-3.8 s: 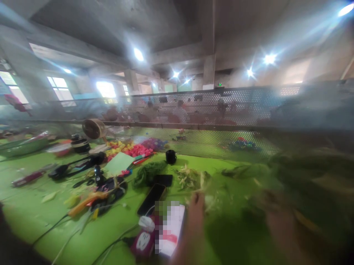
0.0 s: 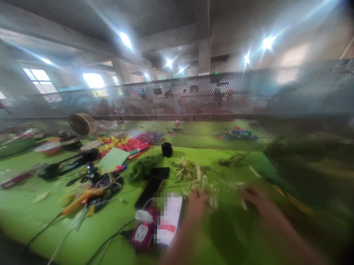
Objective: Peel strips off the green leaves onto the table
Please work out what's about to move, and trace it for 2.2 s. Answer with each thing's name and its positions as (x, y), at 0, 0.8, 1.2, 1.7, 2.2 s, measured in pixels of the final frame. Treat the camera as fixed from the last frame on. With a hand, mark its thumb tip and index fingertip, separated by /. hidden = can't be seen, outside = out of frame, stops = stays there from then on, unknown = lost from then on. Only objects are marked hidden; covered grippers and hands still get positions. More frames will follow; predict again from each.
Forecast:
green leaf: (242, 194) (227, 195) (226, 196) (235, 195) (246, 193)
left hand: (208, 195)/(207, 191) (222, 203)/(220, 201) (221, 202)/(221, 202) (196, 184)/(192, 180) (200, 188)/(200, 188)
right hand: (242, 189)/(242, 195) (225, 204)/(225, 207) (226, 206)/(224, 208) unknown

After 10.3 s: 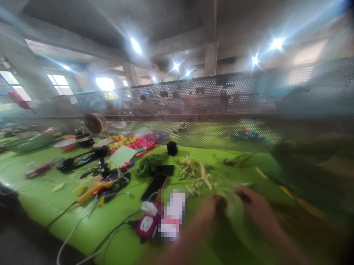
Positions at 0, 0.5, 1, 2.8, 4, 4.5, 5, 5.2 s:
green leaf: (233, 206) (229, 212) (229, 205) (226, 200) (229, 203) (230, 203) (230, 204) (229, 201)
right hand: (236, 199)/(231, 197) (226, 201)/(225, 204) (229, 199)/(224, 198) (225, 207)/(223, 209) (231, 195)/(230, 198) (233, 195)/(232, 199) (232, 196)/(230, 198) (232, 195)/(231, 194)

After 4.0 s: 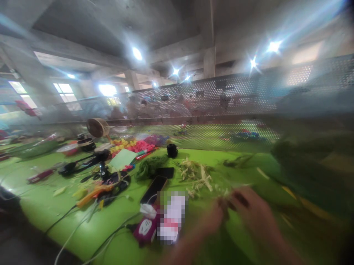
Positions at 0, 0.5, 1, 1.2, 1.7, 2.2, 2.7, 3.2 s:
left hand: (228, 200)/(230, 209) (230, 201)/(233, 211) (229, 204)/(229, 208) (226, 199)/(228, 206) (224, 196)/(227, 203) (230, 207)/(227, 187) (224, 206)/(224, 202) (228, 203)/(224, 206)

